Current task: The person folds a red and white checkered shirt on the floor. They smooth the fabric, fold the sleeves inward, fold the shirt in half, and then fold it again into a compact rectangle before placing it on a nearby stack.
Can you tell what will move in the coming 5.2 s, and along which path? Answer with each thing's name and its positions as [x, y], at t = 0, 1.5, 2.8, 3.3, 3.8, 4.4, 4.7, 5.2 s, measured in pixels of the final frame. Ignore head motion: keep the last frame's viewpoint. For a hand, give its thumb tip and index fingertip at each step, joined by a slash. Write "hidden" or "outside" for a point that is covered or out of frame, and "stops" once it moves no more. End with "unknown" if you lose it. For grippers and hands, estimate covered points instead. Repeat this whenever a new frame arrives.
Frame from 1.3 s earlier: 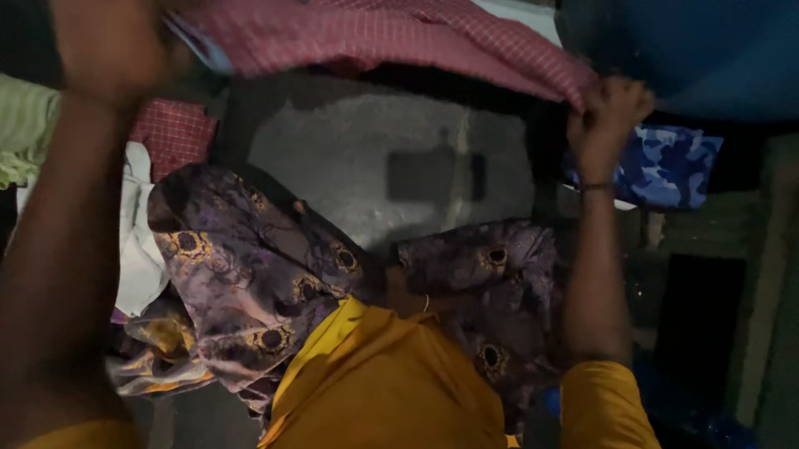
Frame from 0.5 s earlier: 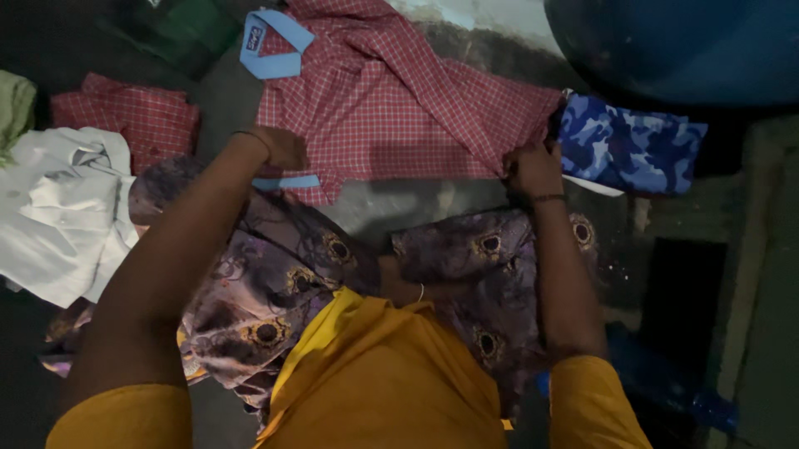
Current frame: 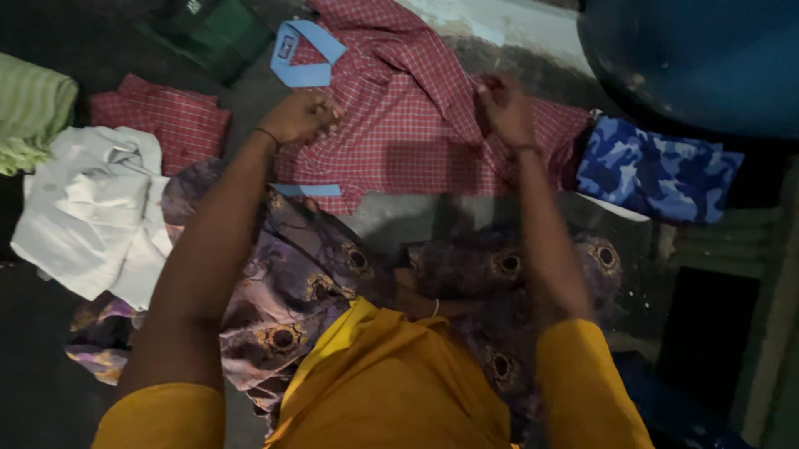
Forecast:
red and white checkered shirt with blue collar: [412, 125] [429, 130] [431, 145] [432, 144] [422, 138] stops
left hand: [336, 116]/[340, 115] [362, 105]/[351, 60] [332, 167]/[306, 147] [305, 124]/[293, 121] [286, 88]/[268, 93] [294, 170]/[272, 155] [308, 110]/[277, 92] [306, 92]/[297, 93]
right hand: [483, 87]/[488, 76] [390, 176]/[377, 150] [440, 182]/[445, 167] [437, 188]/[438, 168] [481, 180]/[485, 163] [549, 175]/[554, 171] [516, 182]/[518, 170] [505, 191]/[508, 178]

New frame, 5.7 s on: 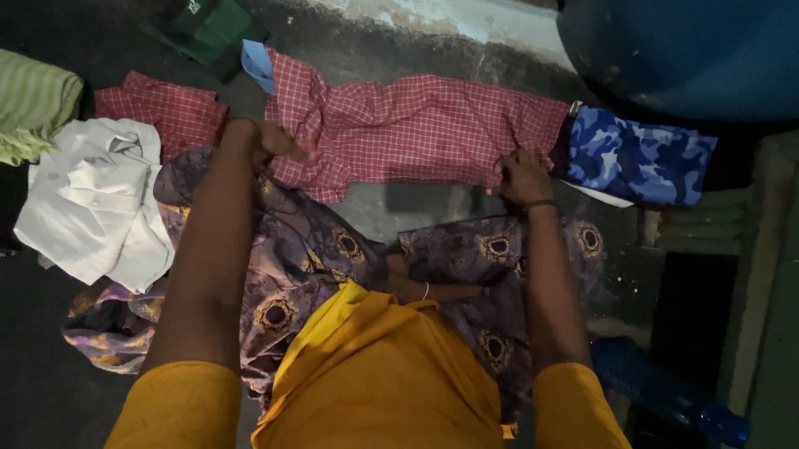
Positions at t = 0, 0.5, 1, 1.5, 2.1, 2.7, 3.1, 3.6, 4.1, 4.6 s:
red and white checkered shirt with blue collar: [409, 130] [410, 130] [413, 129] [416, 128] [407, 129] [403, 127] [398, 128] [388, 129] [403, 130] [400, 123]
left hand: [301, 157]/[284, 142] [302, 172]/[289, 157] [302, 179]/[278, 165] [311, 80]/[279, 60] [284, 70]/[282, 69] [279, 139]/[278, 129] [276, 143]/[265, 120] [271, 168]/[259, 151] [279, 113]/[254, 114] [258, 70]/[251, 73]
right hand: [494, 191]/[501, 171] [496, 194]/[502, 175] [502, 192]/[507, 177] [506, 189]/[508, 174] [506, 193]/[511, 180] [499, 180]/[498, 169] [414, 178]/[418, 169] [415, 184]/[417, 170] [472, 169]/[478, 157] [481, 168]/[492, 153]

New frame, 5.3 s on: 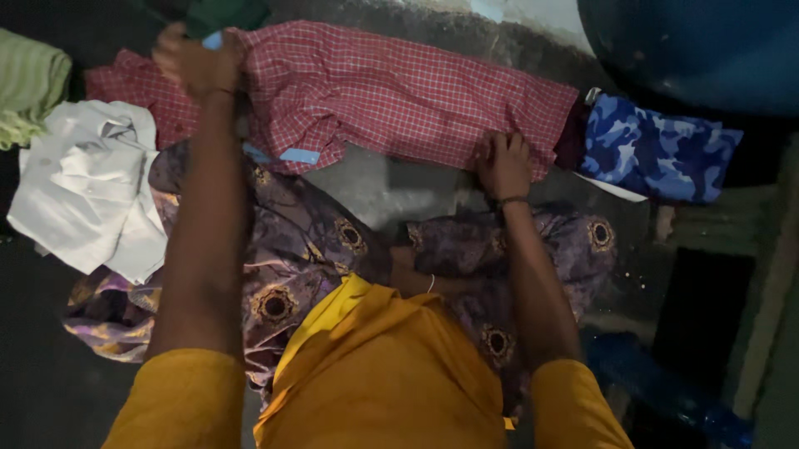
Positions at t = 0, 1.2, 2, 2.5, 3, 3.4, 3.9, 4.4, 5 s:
left hand: [219, 26]/[205, 29] [308, 101]/[305, 98] [310, 133]/[292, 72] [303, 153]/[289, 78] [303, 107]/[295, 87] [305, 93]/[296, 95] [276, 45]/[290, 74] [289, 132]/[296, 91] [304, 176]/[300, 92]
right hand: [478, 157]/[492, 138] [465, 142]/[475, 125] [511, 106]/[537, 83] [411, 140]/[423, 106] [404, 155]/[398, 130] [308, 181]/[307, 157] [345, 106]/[344, 95] [347, 135]/[354, 111] [334, 150]/[347, 121]

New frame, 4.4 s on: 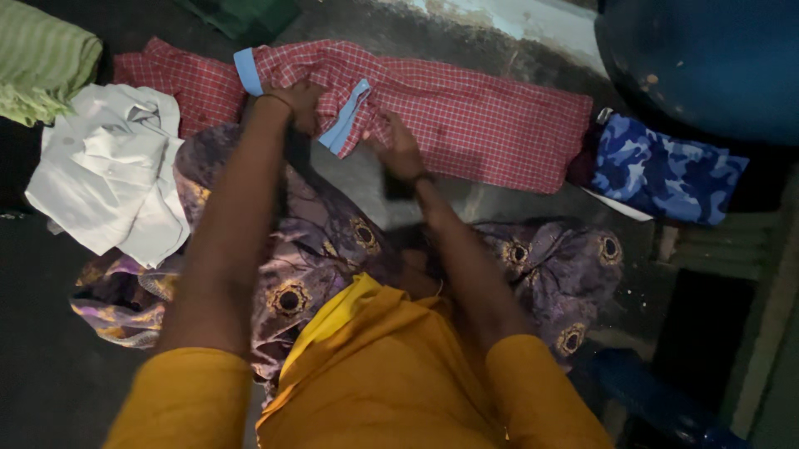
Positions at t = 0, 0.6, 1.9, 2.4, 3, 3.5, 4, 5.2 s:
red and white checkered shirt with blue collar: [419, 115] [422, 112] [420, 125] [418, 127] [424, 124] [415, 121] [419, 123] [402, 126]
left hand: [316, 132]/[325, 92] [328, 177]/[330, 93] [332, 91]/[308, 100] [332, 84]/[311, 91] [275, 39]/[298, 78] [295, 102]/[272, 73] [362, 136]/[353, 88] [356, 150]/[342, 94]
right hand: [374, 139]/[382, 116] [360, 153]/[375, 125] [344, 179]/[333, 173] [354, 184]/[331, 157] [366, 87]/[403, 47] [369, 160]/[378, 126] [431, 139]/[446, 108] [528, 153]/[535, 148]

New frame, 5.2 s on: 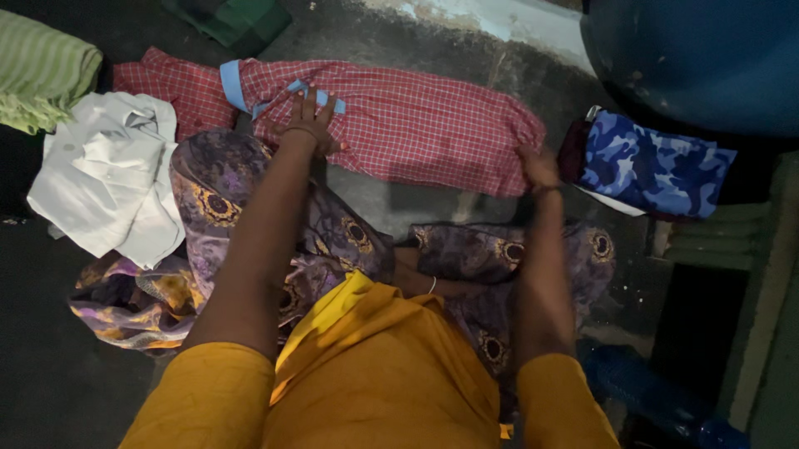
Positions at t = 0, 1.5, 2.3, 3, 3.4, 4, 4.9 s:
red and white checkered shirt with blue collar: [393, 125] [368, 107] [408, 128] [399, 126] [402, 127] [420, 145] [423, 141]
left hand: [348, 149]/[334, 94] [324, 94]/[287, 51] [346, 131]/[330, 70] [382, 144]/[354, 102] [405, 164]/[402, 118] [403, 148]/[395, 97] [404, 164]/[399, 112]
right hand: [518, 150]/[525, 146] [397, 151]/[404, 114] [460, 162]/[481, 128] [450, 167]/[482, 138] [469, 166]/[481, 165] [479, 144]/[495, 131] [485, 130]/[510, 110]

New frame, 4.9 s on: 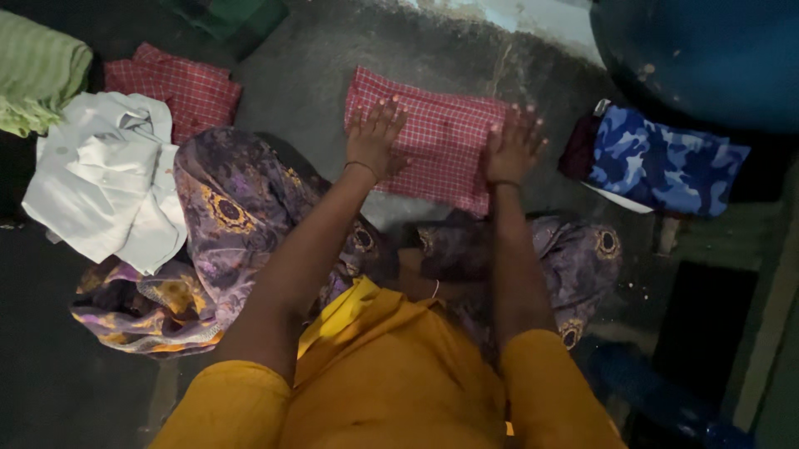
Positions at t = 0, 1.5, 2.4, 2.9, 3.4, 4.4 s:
red and white checkered shirt with blue collar: [428, 140] [429, 137] [415, 133] [426, 151] [412, 167] [422, 136]
left hand: [409, 163]/[404, 110] [410, 151]/[405, 110] [396, 106]/[395, 120] [409, 103]/[428, 108] [387, 104]/[382, 97] [392, 115]/[386, 131]
right hand: [492, 128]/[516, 107] [426, 162]/[458, 130] [458, 144]/[446, 135] [394, 258]/[385, 248] [400, 245]/[395, 240] [477, 135]/[475, 140]

